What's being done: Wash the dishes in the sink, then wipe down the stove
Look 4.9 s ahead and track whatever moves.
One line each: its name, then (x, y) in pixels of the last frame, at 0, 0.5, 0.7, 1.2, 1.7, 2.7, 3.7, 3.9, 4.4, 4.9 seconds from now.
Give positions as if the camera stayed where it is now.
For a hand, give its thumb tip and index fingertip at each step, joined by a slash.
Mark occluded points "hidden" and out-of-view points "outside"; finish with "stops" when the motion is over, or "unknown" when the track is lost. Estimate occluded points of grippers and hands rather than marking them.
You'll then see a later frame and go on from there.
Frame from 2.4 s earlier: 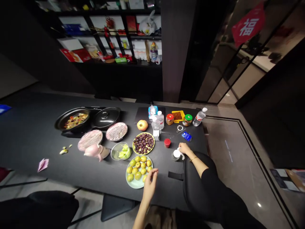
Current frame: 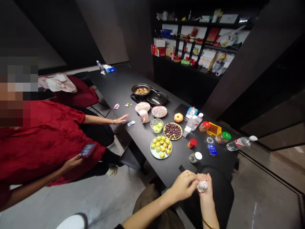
crumpled white tissue: (203, 186) (168, 189) (140, 163) (129, 130) (129, 130) hidden hidden hidden hidden hidden
left hand: (198, 183)/(201, 184) (136, 142)/(138, 143) (126, 125)/(127, 126) (130, 107)/(126, 104) (131, 105)/(131, 106) (145, 167)/(144, 170) outside outside outside outside
right hand: (207, 171)/(208, 183) (172, 167)/(174, 180) (148, 145)/(149, 156) (135, 123)/(134, 130) (134, 124)/(133, 130) (148, 164)/(146, 164) outside unknown

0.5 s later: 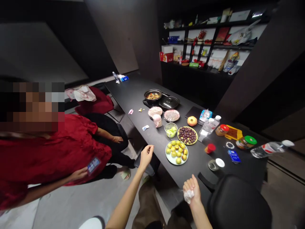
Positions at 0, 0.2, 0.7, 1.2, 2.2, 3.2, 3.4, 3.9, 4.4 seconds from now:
crumpled white tissue: (189, 196) (157, 167) (143, 133) (144, 133) hidden hidden hidden hidden hidden
left hand: (152, 145)/(154, 147) (141, 129)/(142, 129) (143, 111)/(139, 108) (144, 109)/(144, 110) (163, 172)/(163, 174) outside outside outside outside
right hand: (192, 173)/(194, 187) (164, 149)/(165, 160) (148, 126)/(148, 133) (148, 128)/(147, 133) (166, 168)/(164, 168) outside unknown

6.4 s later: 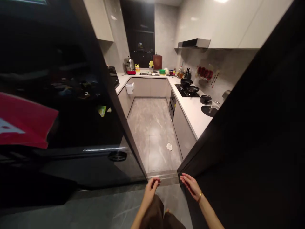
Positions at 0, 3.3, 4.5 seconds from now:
white paper scrap: (169, 146) (137, 206) hidden
left hand: (160, 180)/(160, 181) (139, 200)/(135, 197) unknown
right hand: (183, 176)/(183, 173) (127, 215)/(134, 219) unknown

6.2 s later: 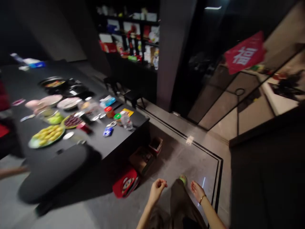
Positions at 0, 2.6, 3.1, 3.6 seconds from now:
left hand: (168, 181)/(166, 184) (254, 81)/(254, 82) (265, 66)/(264, 66) unknown

